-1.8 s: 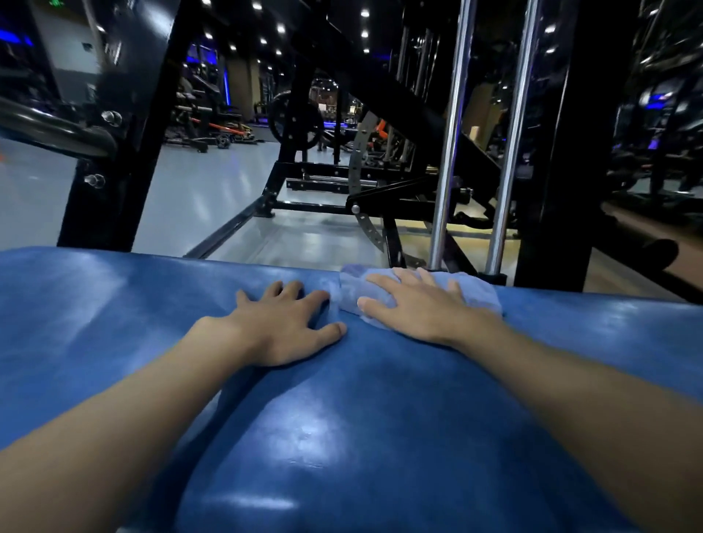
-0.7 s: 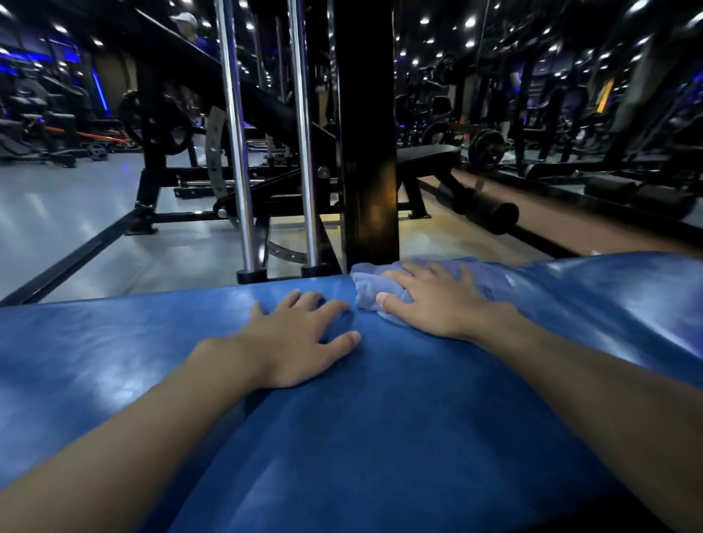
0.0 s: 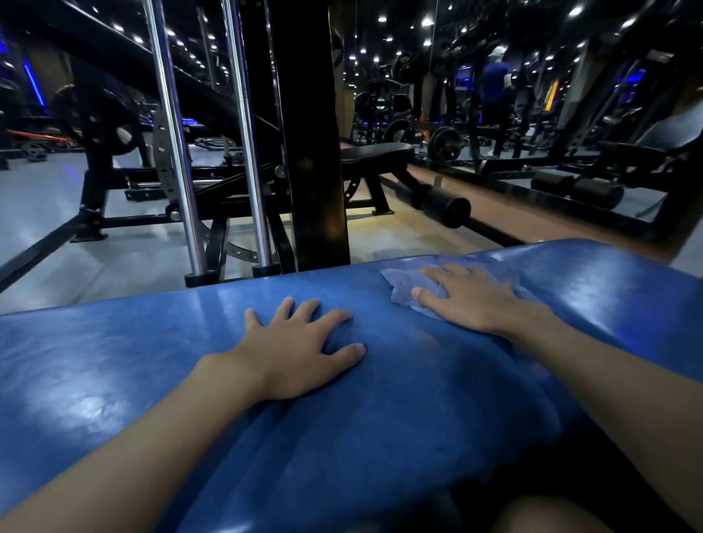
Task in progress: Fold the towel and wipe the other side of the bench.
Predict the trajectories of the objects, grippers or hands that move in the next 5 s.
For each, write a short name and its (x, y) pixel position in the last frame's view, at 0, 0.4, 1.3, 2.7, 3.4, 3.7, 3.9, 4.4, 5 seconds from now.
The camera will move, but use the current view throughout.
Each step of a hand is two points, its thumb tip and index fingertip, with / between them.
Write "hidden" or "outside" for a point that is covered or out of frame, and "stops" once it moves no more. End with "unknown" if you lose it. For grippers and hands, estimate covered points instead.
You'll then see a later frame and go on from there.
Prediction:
blue towel: (453, 286) (464, 303) (387, 325) (231, 366) (113, 395) (31, 415) outside outside outside
left hand: (362, 344)/(351, 316) (364, 346)/(350, 313) (289, 366)/(283, 328) (289, 356)/(277, 326) (168, 377)/(174, 336) (85, 396)/(113, 344) (41, 403)/(76, 350) outside outside
right hand: (415, 290)/(420, 266) (455, 296)/(459, 278) (387, 317)/(393, 292) (335, 329)/(332, 319) (263, 361)/(266, 328) (211, 379)/(214, 345) (167, 367)/(179, 335) (34, 398)/(72, 360) outside

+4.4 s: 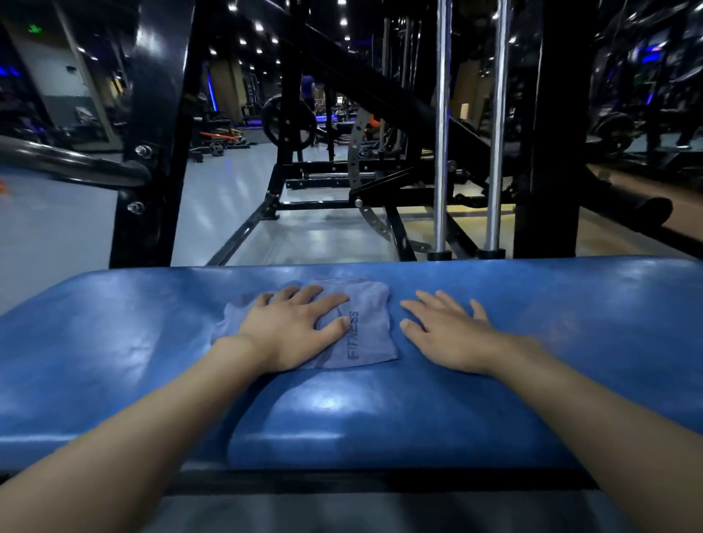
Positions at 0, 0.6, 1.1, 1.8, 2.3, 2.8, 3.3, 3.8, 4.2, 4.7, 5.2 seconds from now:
blue towel: (310, 323) (206, 327) (80, 336) outside (20, 390) (155, 383) (144, 382) (248, 375) (281, 384) (362, 394) (469, 393)
left hand: (351, 320)/(346, 293) (237, 320)/(248, 296) (109, 327)/(130, 304) (7, 377)/(54, 343) (18, 384)/(71, 339) (157, 381)/(187, 342) outside/(52, 351) (104, 394)/(129, 357) (132, 394)/(157, 357) (215, 392)/(234, 358) (333, 376)/(345, 346)
right hand: (407, 318)/(403, 299) (287, 328)/(298, 310) (158, 335)/(179, 317) (158, 358)/(185, 330) (176, 361)/(208, 331) (219, 341)/(244, 311) (40, 398)/(105, 350) (177, 372)/(226, 338) (189, 383)/(228, 339) (278, 382)/(304, 339) (389, 379)/(402, 338)

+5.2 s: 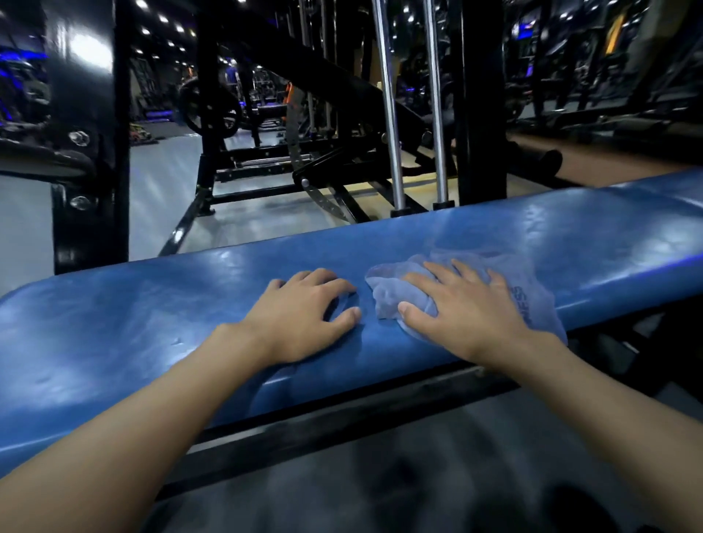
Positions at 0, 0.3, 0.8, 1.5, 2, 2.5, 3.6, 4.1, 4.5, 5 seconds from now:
blue towel: (467, 299) (528, 283) (641, 264) outside outside (680, 263) (511, 309) (451, 329) (398, 335) (305, 358)
left hand: (359, 308)/(353, 291) (428, 301)/(412, 281) (541, 279)/(524, 258) (656, 278)/(635, 251) (633, 275)/(602, 252) (566, 290)/(541, 264) (365, 336)/(352, 299) (410, 300)/(388, 272) (420, 333)/(390, 299) (356, 351)/(325, 310)
right hand: (403, 303)/(401, 274) (472, 287)/(467, 260) (588, 259)/(582, 239) outside (701, 230)/(699, 230) (653, 246)/(638, 246) (448, 302)/(453, 291) (460, 243)/(443, 245) (462, 262)/(458, 285) (421, 286)/(411, 278)

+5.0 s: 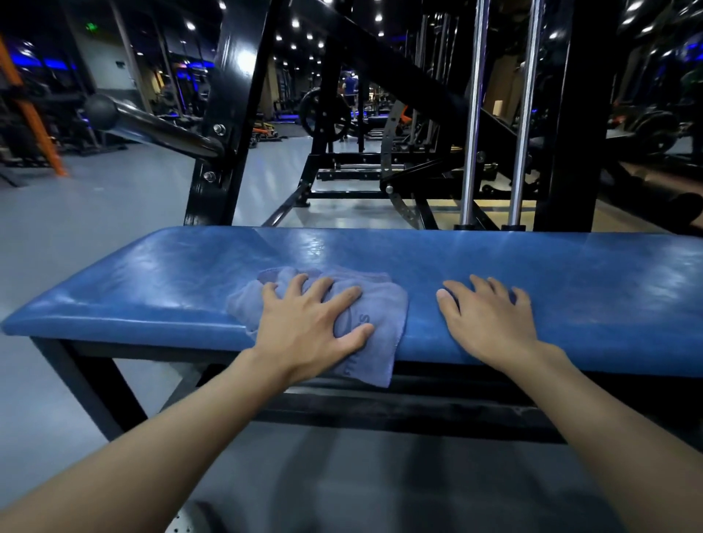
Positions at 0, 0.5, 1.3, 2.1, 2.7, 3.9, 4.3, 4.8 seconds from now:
blue towel: (327, 321) (237, 324) (191, 317) (81, 316) (88, 283) (210, 235) (246, 236) (316, 240)
left hand: (368, 325)/(356, 289) (270, 328)/(263, 297) (233, 312)/(225, 293) (97, 295)/(95, 285) (98, 264)/(107, 256) (226, 219)/(229, 227) (264, 220)/(265, 225) (333, 223)/(334, 223)
right hand: (445, 288)/(444, 283) (347, 293)/(350, 294) (314, 289)/(321, 290) (212, 271)/(227, 279) (199, 270)/(207, 253) (268, 241)/(273, 229) (302, 236)/(309, 227) (362, 234)/(370, 224)

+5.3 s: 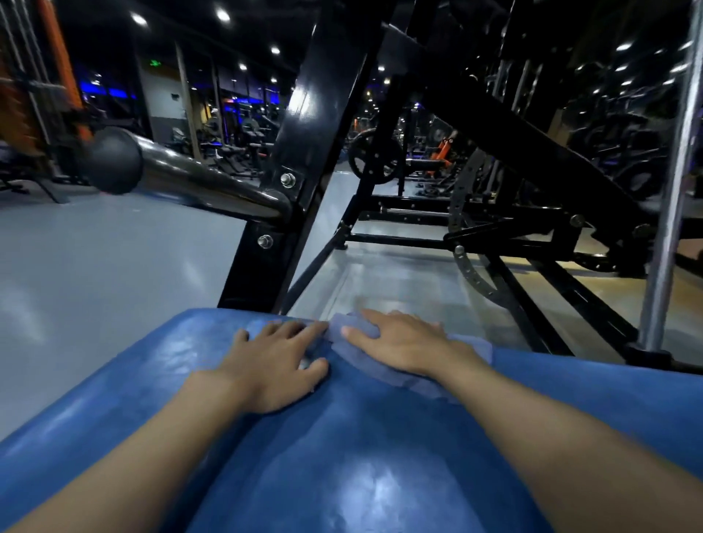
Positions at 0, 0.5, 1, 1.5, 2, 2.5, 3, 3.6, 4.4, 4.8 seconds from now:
blue towel: (404, 354) (518, 376) (584, 386) (635, 393) outside outside outside outside outside hidden
left hand: (330, 354)/(327, 320) (416, 381)/(400, 347) (499, 412)/(467, 363) (544, 435)/(503, 372) (699, 435)/(628, 384) outside outside outside outside unknown
right hand: (344, 326)/(354, 312) (461, 345)/(466, 335) (521, 361)/(514, 340) (561, 367)/(555, 349) outside/(678, 361) outside outside outside outside unknown

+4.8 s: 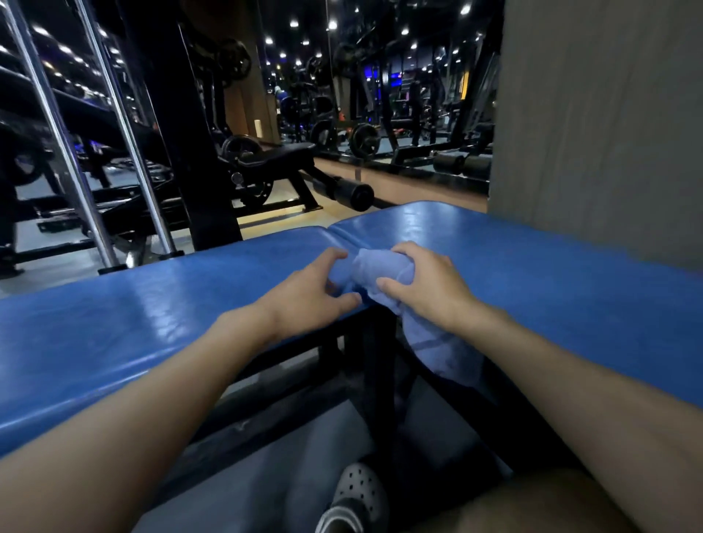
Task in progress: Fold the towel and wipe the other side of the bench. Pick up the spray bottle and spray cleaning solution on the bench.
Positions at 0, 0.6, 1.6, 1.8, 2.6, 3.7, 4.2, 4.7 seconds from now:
blue towel: (412, 308) (566, 352) outside hidden hidden outside outside outside
left hand: (363, 295)/(352, 253) (518, 222)/(538, 175) outside unknown
right hand: (377, 279)/(388, 255) (577, 349)/(548, 277) outside unknown

